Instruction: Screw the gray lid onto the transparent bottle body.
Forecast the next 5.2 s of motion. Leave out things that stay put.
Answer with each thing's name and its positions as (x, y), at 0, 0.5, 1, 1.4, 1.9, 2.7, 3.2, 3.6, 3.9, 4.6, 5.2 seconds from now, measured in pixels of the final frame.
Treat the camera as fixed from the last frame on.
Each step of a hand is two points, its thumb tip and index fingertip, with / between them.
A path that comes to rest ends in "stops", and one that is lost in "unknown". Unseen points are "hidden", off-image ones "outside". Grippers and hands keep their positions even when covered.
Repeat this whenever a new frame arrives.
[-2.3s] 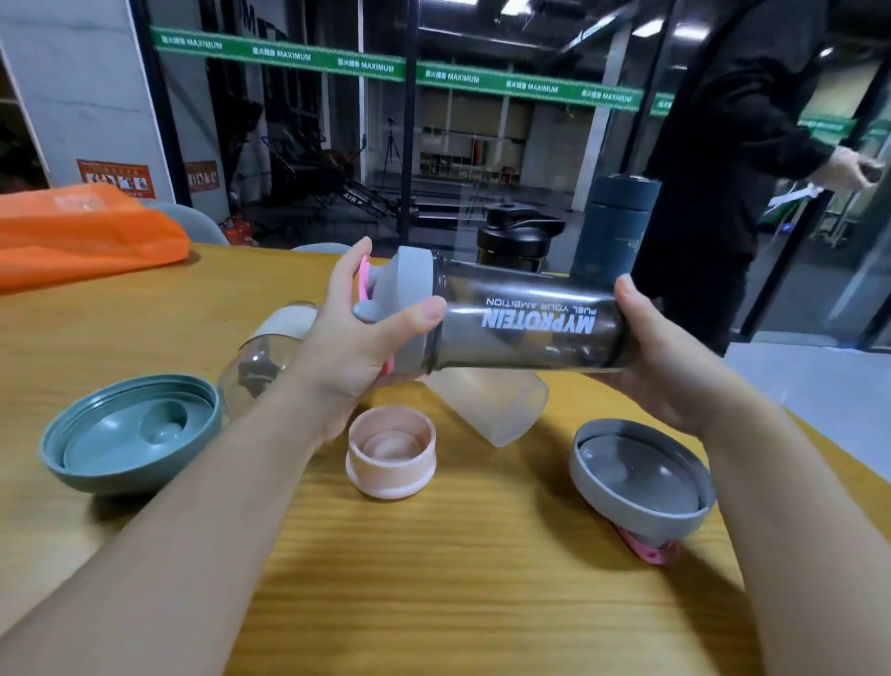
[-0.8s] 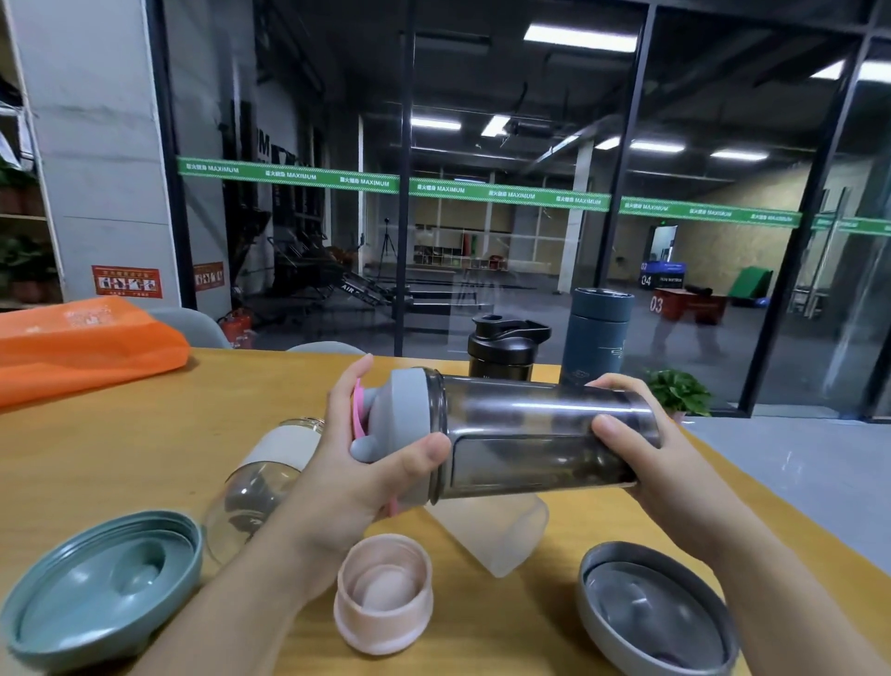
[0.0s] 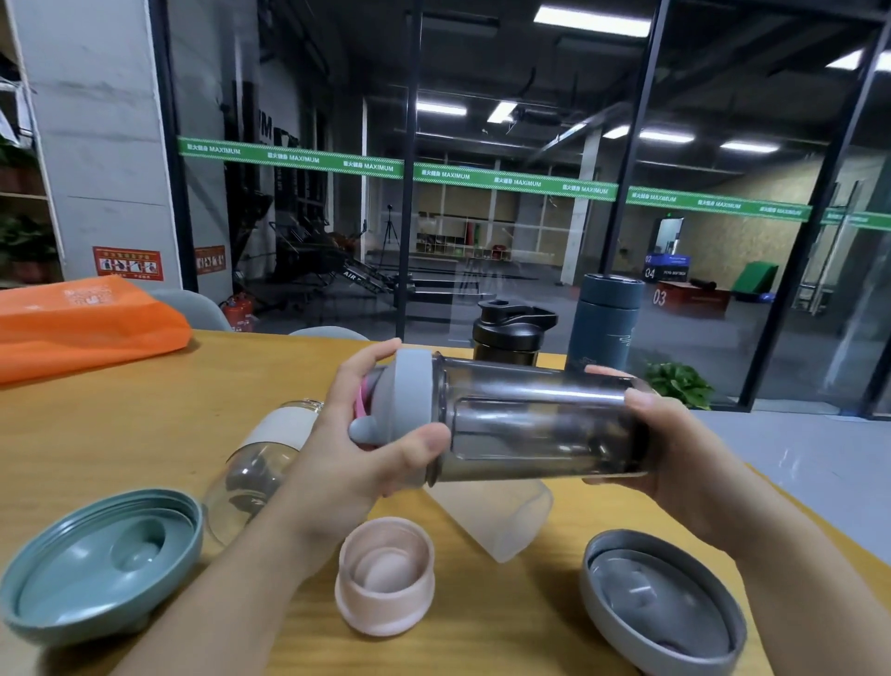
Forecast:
gray lid with pink flip cap: (401, 407) (399, 410) (407, 414) (397, 417) (405, 414) (395, 412) (403, 416) (421, 420) (407, 414) (405, 411) (414, 415)
smoky transparent Myprotein bottle body: (543, 421) (537, 424) (547, 436) (534, 427) (538, 432) (532, 427) (538, 432) (554, 441) (535, 433) stops
left hand: (441, 451)/(411, 341) (433, 437)/(402, 349) (447, 451)/(419, 357) (429, 408)/(397, 345) (439, 427)/(408, 354) (427, 412)/(400, 353) (438, 417)/(410, 353) (461, 466)/(426, 355) (440, 434)/(406, 350) (467, 429)/(407, 351) (464, 434)/(415, 350)
right hand: (628, 431)/(568, 378) (613, 408)/(572, 391) (626, 387)/(564, 443) (609, 459)/(581, 366) (608, 403)/(587, 434) (617, 456)/(582, 372) (621, 415)/(577, 420) (629, 384)/(577, 458) (619, 418)/(564, 402) (613, 435)/(571, 415) (626, 401)/(559, 447)

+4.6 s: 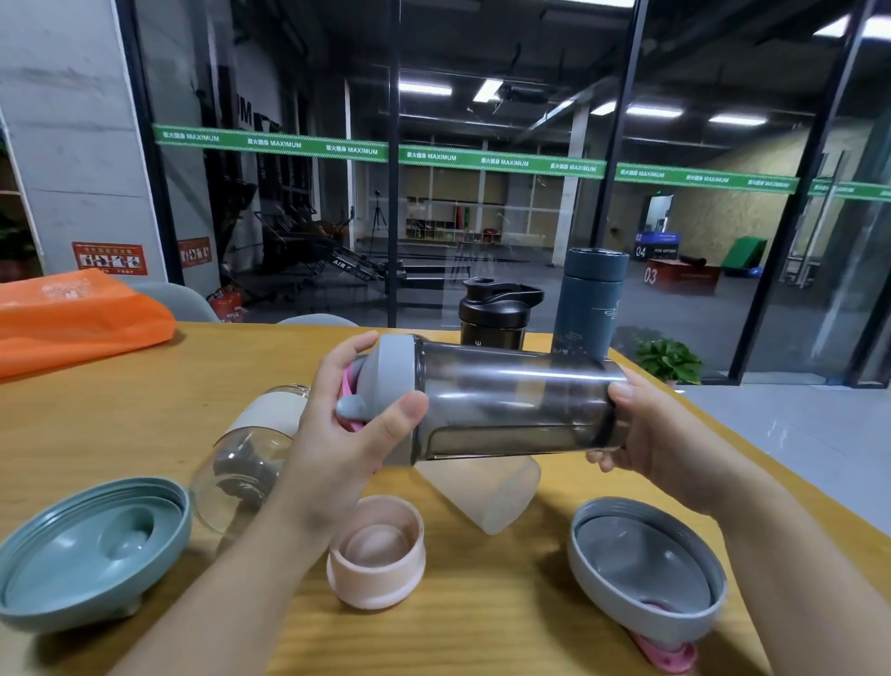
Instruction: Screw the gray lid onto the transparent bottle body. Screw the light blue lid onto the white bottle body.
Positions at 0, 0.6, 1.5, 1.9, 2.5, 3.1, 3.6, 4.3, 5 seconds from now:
gray lid with pink flip cap: (387, 387) (394, 390) (388, 389) (407, 396) (400, 390) (423, 387) (579, 288) (612, 323) (619, 323)
smoky transparent Myprotein bottle body: (519, 401) (524, 404) (518, 405) (543, 418) (528, 403) (537, 396) (591, 393) (596, 421) (588, 445)
left hand: (449, 402)/(388, 328) (444, 406)/(394, 325) (426, 386)/(391, 329) (444, 429)/(413, 335) (445, 415)/(401, 333) (448, 407)/(380, 308) (455, 449)/(433, 382) (447, 481)/(437, 460) (431, 436)/(431, 430)
right hand: (595, 403)/(556, 387) (609, 370)/(546, 419) (592, 397)/(559, 400) (599, 367)/(577, 427) (589, 362)/(576, 333) (543, 454)/(545, 340) (570, 432)/(611, 392) (567, 459)/(576, 426) (570, 456)/(630, 435)

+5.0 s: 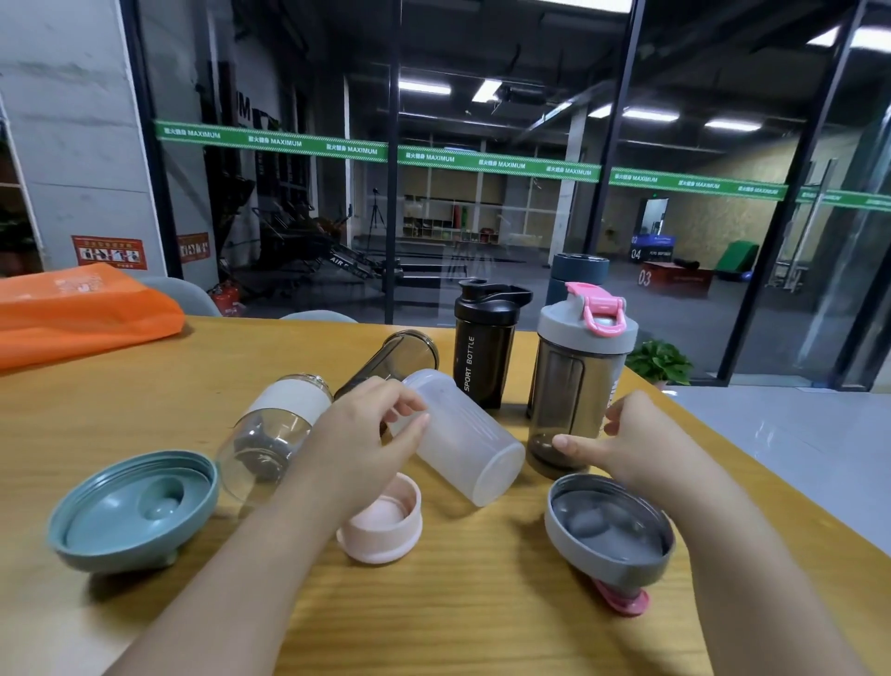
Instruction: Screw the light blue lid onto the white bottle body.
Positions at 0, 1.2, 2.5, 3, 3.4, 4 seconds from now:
light blue shaker lid: (134, 510) (123, 507) (340, 348) (357, 374) (358, 391) (362, 398)
frosted white bottle body: (459, 436) (438, 429) (469, 310) (482, 359) (471, 385) (468, 396)
left hand: (426, 417)/(426, 413) (219, 489)/(83, 441) (348, 314)/(338, 320) (364, 356)/(370, 348) (383, 381)/(390, 351) (394, 414)/(377, 358)
right hand: (549, 437)/(603, 420) (448, 460)/(478, 411) (495, 356)/(523, 306) (534, 399)/(528, 334) (521, 408)/(514, 329) (515, 435)/(508, 336)

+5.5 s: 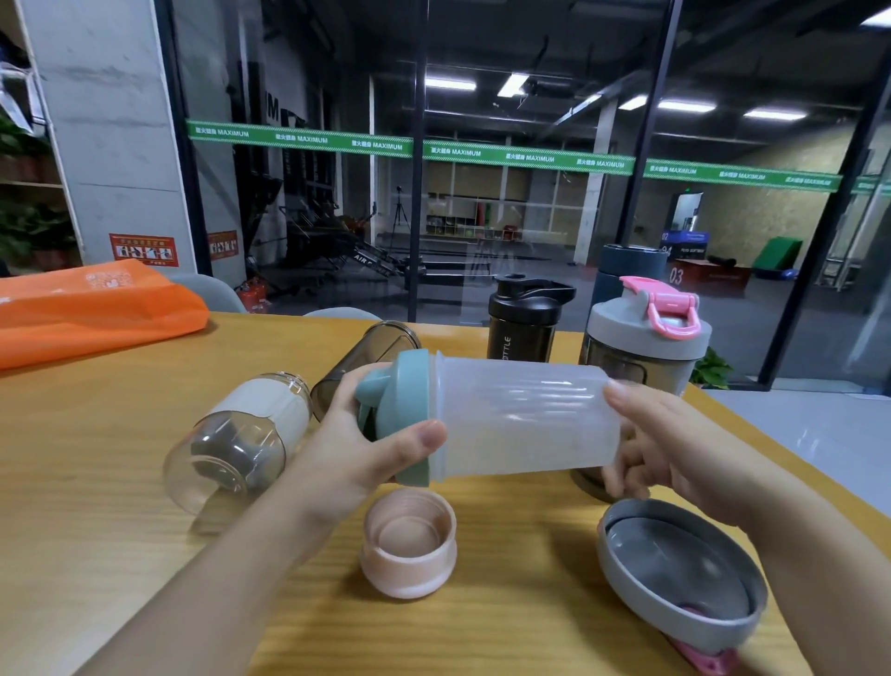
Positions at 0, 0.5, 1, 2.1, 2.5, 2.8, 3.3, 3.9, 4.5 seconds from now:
left hand: (438, 443)/(411, 363) (431, 437)/(411, 360) (434, 428)/(410, 368) (435, 439)/(415, 365) (440, 439)/(412, 364) (439, 443)/(415, 365) (448, 459)/(425, 367) (431, 426)/(412, 372) (446, 454)/(422, 362)
right hand: (593, 397)/(557, 417) (587, 408)/(556, 369) (591, 462)/(566, 354) (585, 410)/(550, 409) (576, 474)/(561, 346) (583, 458)/(557, 368) (595, 368)/(589, 480) (574, 467)/(558, 358) (589, 395)/(555, 419)

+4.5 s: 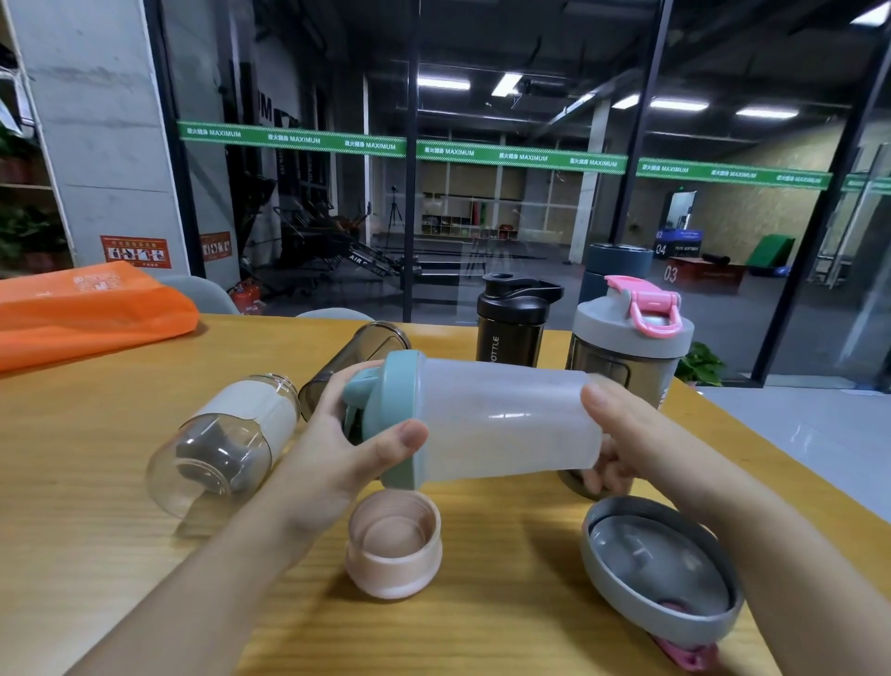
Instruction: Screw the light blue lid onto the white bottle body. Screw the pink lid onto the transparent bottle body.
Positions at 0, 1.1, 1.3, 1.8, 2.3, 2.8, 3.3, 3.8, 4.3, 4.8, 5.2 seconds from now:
light blue shaker lid: (387, 415) (381, 412) (372, 394) (368, 387) (378, 377) (467, 350) (487, 353) (505, 349) (503, 345) stops
frosted white bottle body: (510, 420) (499, 418) (473, 407) (357, 415) (369, 426) (419, 448) (451, 457) (472, 451) (474, 440) (460, 448) (460, 448)
clear glass bottle with white sleeve: (226, 442) (226, 442) (226, 442) (226, 442) (226, 442) (226, 442) (226, 432) (213, 434) (190, 424) (206, 426) (207, 426)
left hand: (420, 453)/(402, 362) (425, 442)/(396, 363) (418, 442)/(376, 336) (419, 458)/(351, 316) (335, 399)/(321, 295) (283, 394)/(263, 357) (280, 441)/(214, 398) (261, 447)/(182, 414) (214, 421)/(138, 429) (222, 420)/(145, 428) (221, 417)/(143, 426)
right hand: (567, 393)/(538, 417) (549, 467)/(548, 374) (538, 459)/(543, 340) (411, 462)/(408, 310) (390, 419)/(409, 316) (419, 415)/(501, 363) (436, 412)/(515, 378) (457, 399)/(538, 383) (458, 391)/(542, 372) (441, 407)/(511, 399) (345, 545)/(395, 441)

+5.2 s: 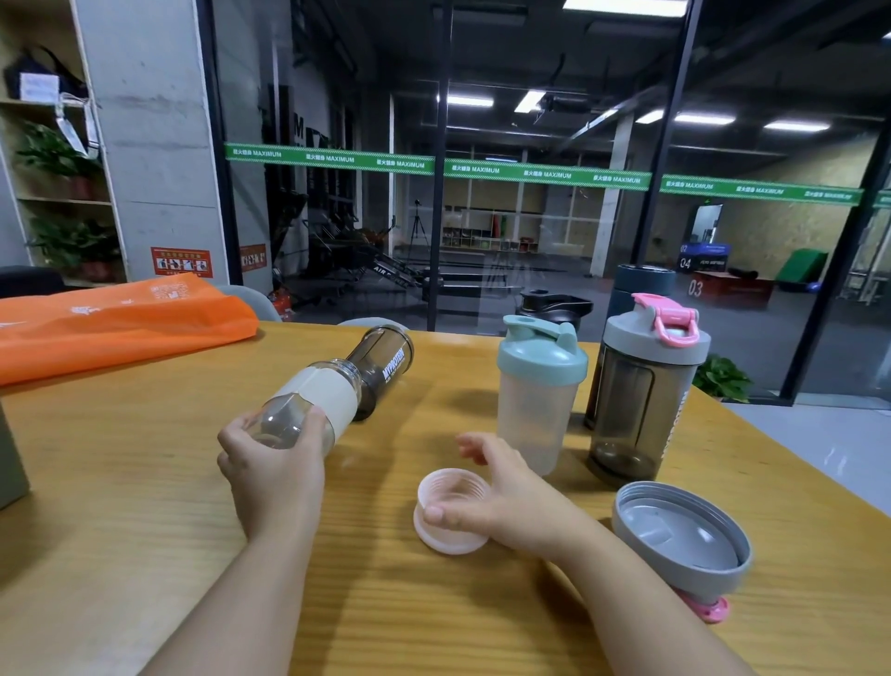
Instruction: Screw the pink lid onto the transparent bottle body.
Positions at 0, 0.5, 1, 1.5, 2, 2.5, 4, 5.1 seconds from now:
clear glass bottle with white sleeve: (308, 410) (315, 402) (381, 407) (411, 418) (445, 428) (477, 434) (484, 450) (478, 447)
pale pink round lid: (451, 510) (456, 477) (479, 437) (527, 404) (540, 425) (549, 426) (562, 440) (555, 435)
left hand: (313, 404)/(250, 410) (300, 394)/(251, 408) (327, 394)/(351, 399) (352, 397)/(387, 406) (384, 398)/(418, 411) (421, 417)/(441, 413) (421, 426)/(453, 430) (415, 423)/(449, 422)
right hand: (419, 506)/(451, 429) (431, 510)/(462, 446) (461, 470)/(497, 406) (508, 445)/(518, 369) (532, 473)/(517, 390) (543, 473)/(528, 390) (574, 400)/(562, 458) (552, 437)/(553, 446)

